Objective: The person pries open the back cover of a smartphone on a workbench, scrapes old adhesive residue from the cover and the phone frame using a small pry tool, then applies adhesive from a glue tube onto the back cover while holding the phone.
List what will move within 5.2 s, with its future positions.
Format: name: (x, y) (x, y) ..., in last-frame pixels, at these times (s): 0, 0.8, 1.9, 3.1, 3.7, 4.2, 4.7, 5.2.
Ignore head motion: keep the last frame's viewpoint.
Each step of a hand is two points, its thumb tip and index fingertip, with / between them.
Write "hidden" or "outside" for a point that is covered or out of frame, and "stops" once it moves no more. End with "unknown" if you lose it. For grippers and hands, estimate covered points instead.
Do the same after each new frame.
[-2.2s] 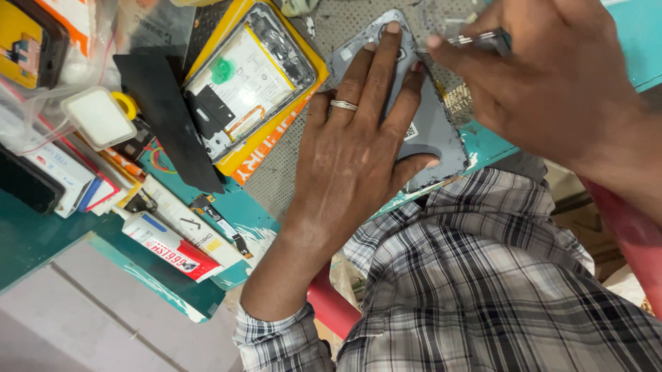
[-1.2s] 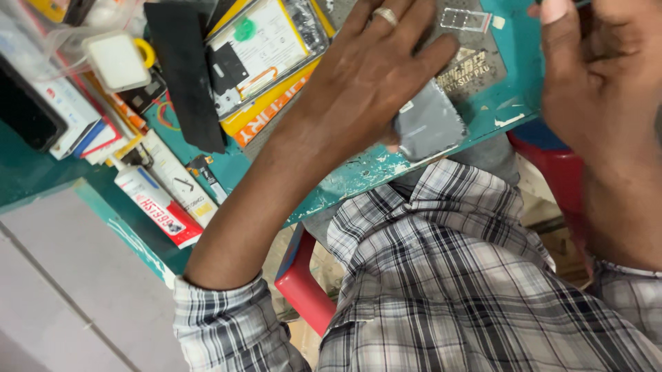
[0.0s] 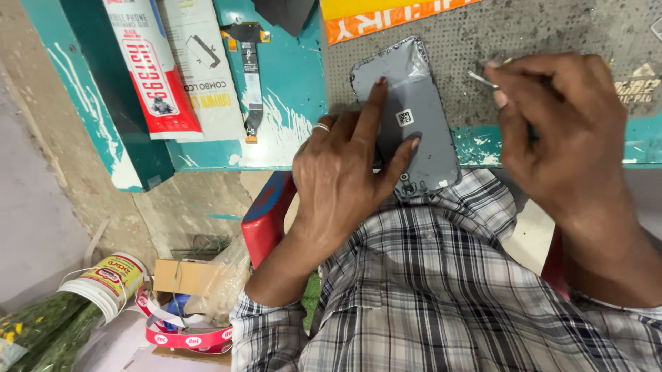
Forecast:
grey phone back cover: (407, 119) (410, 129) (409, 131) (420, 131) (426, 131) (413, 126) (419, 127) (429, 123)
metal tweezers pry tool: (491, 83) (458, 104) (456, 108) (445, 75) (441, 60) (445, 65) (448, 70) (403, 73)
left hand: (414, 139)/(378, 77) (406, 73)/(400, 69) (378, 103)/(408, 68) (396, 129)/(414, 89) (401, 131)/(414, 91) (413, 144)/(413, 95) (421, 151)/(415, 103) (475, 175)/(435, 113)
right hand: (510, 94)/(496, 75) (438, 128)/(424, 100) (436, 131)/(421, 104) (464, 90)/(446, 69) (472, 88)/(450, 65) (445, 86)/(424, 68) (415, 84)/(399, 71) (396, 98)/(374, 81)

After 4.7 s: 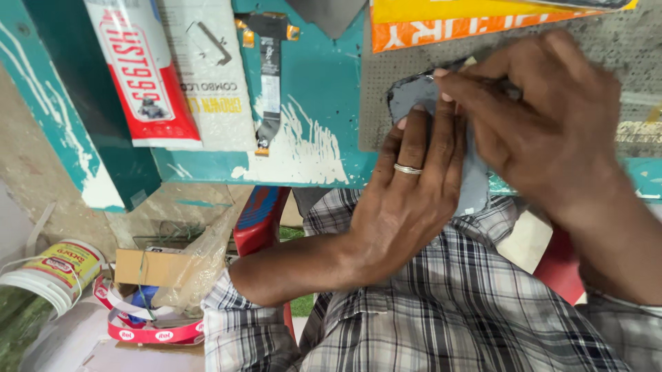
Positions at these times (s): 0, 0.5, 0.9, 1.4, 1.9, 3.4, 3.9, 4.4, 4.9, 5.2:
grey phone back cover: (445, 139) (448, 132) stops
metal tweezers pry tool: (496, 87) (447, 86) (444, 85) (443, 80) (443, 83) (448, 85) (447, 81) (449, 77) (454, 80) (448, 86)
left hand: (443, 165)/(444, 113) (492, 190)/(458, 122) (491, 186)/(455, 120) (495, 184)/(455, 116) (490, 186)/(452, 122) stops
right hand: (453, 96)/(440, 82) (433, 112)/(412, 92) (436, 121)/(409, 89) (437, 120)/(411, 89) (431, 119)/(408, 92) (429, 114)/(413, 88) (429, 115)/(412, 89) (427, 113)/(409, 86) (429, 121)/(411, 92) (431, 125)/(407, 95)

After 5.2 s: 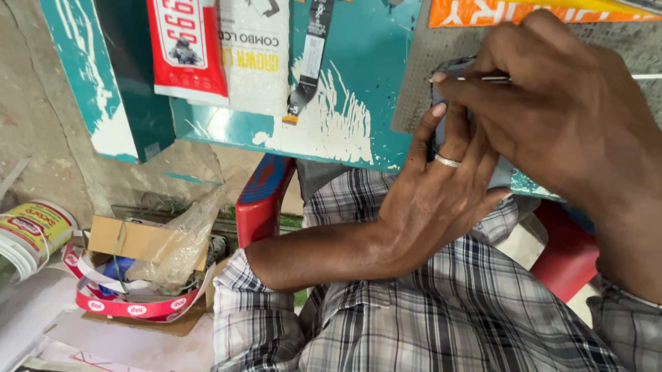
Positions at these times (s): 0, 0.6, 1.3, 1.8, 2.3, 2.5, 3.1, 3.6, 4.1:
grey phone back cover: (473, 126) (470, 125) (463, 128) (456, 124) (457, 123) (466, 134) (427, 111) (415, 161) (457, 130)
metal tweezers pry tool: (488, 79) (487, 73) (503, 115) (485, 109) (483, 106) hidden hidden hidden hidden
left hand: (507, 190)/(477, 120) (507, 188)/(475, 119) (423, 100)/(422, 76) (401, 65)/(401, 54) (403, 54)/(397, 41) (377, 45)/(376, 33) (373, 158)/(358, 156) (343, 133)/(337, 121) (355, 119)/(349, 73)
right hand: (461, 118)/(444, 83) (453, 108)/(443, 74) (495, 135)/(476, 107) (479, 126)/(460, 98) (470, 116)/(457, 95) (508, 143)/(521, 122) (459, 196)/(481, 189) (499, 197)/(528, 190) (553, 158)/(600, 153)

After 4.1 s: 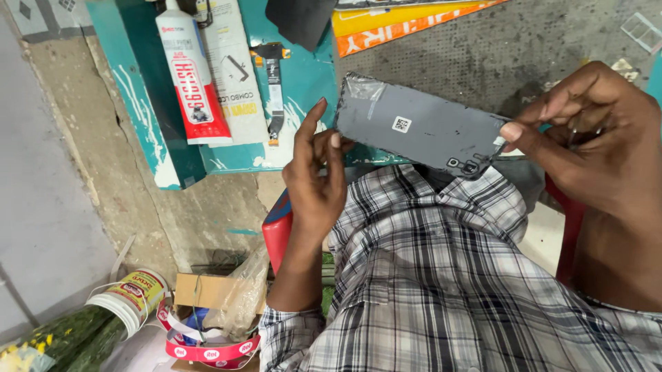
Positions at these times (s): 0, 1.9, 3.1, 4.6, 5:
grey phone back cover: (419, 126) (390, 154) (400, 107) (392, 128) (388, 126)
small pale green cloth: hidden hidden (465, 65) (458, 87) (435, 106)
left hand: (336, 139)/(322, 106) (395, 124)/(402, 113) (408, 92)/(412, 90) (386, 110)/(385, 107) (392, 117)/(391, 104)
right hand: (518, 129)/(551, 112) outside (479, 89)/(491, 79) (453, 98)/(454, 75) (431, 124)/(421, 99)

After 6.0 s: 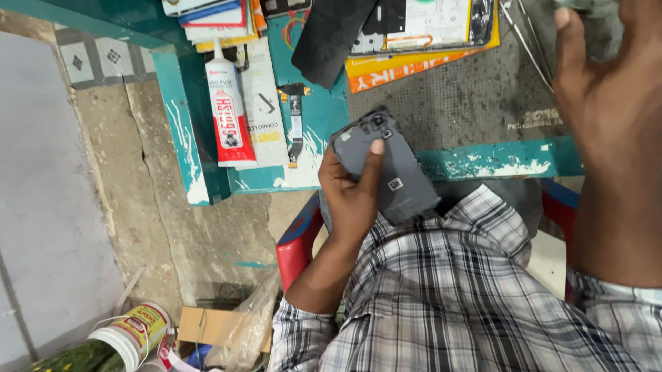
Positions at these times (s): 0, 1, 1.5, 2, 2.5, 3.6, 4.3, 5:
grey phone back cover: (386, 167) (430, 102) stops
small pale green cloth: (470, 97) (566, 4) stops
flat black phone panel: (331, 37) (335, 27) (256, 36) hidden hidden hidden hidden hidden
red and white glue tube: (230, 112) (230, 112) (230, 112) (230, 112) (210, 95) (383, 193) (405, 179) (402, 195)
small white glue cap: (217, 48) (217, 48) (217, 48) (217, 48) hidden (313, 170) (298, 105) (337, 95)
opened smartphone with exposed battery: (422, 23) (415, 25) (440, 33) stops
left hand: (380, 144)/(371, 130) (332, 65)/(317, 31) (219, 28)/(209, 26) (148, 7)/(114, 11) (227, 121)/(182, 85) (312, 174)/(316, 159) (305, 110)/(288, 97) (420, 209)/(412, 188)

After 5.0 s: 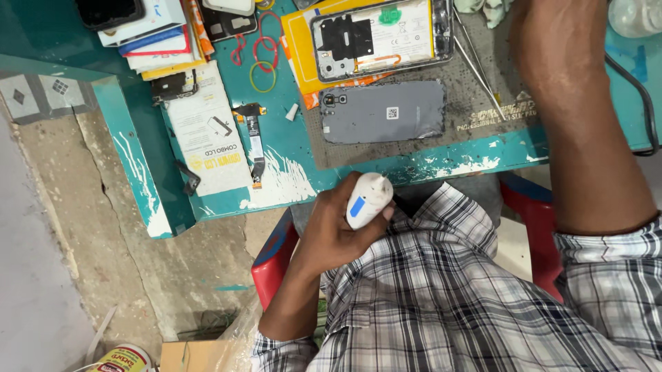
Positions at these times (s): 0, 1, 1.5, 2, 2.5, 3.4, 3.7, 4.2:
grey phone back cover: (383, 112) (383, 112) (383, 112) (383, 112) (383, 112) (383, 112) (385, 112) (367, 110)
red and white glue tube: (368, 202) (430, 131) (440, 120) (441, 116) (341, 101) (563, 99) (566, 107) (559, 102)
black and green brush: hidden (450, 2) (356, 42) (370, 46) hidden hidden hidden hidden
left hand: (387, 213)/(378, 194) (413, 147)/(397, 143) (422, 133)/(415, 121) (420, 130)/(412, 115) (388, 134)/(380, 94) (368, 142)/(316, 85) (362, 142)/(315, 90) (334, 143)/(308, 132)
right hand: (540, 5)/(534, 3) (436, 14)/(449, 18) (358, 53)/(360, 33) (360, 53)/(370, 37) unknown

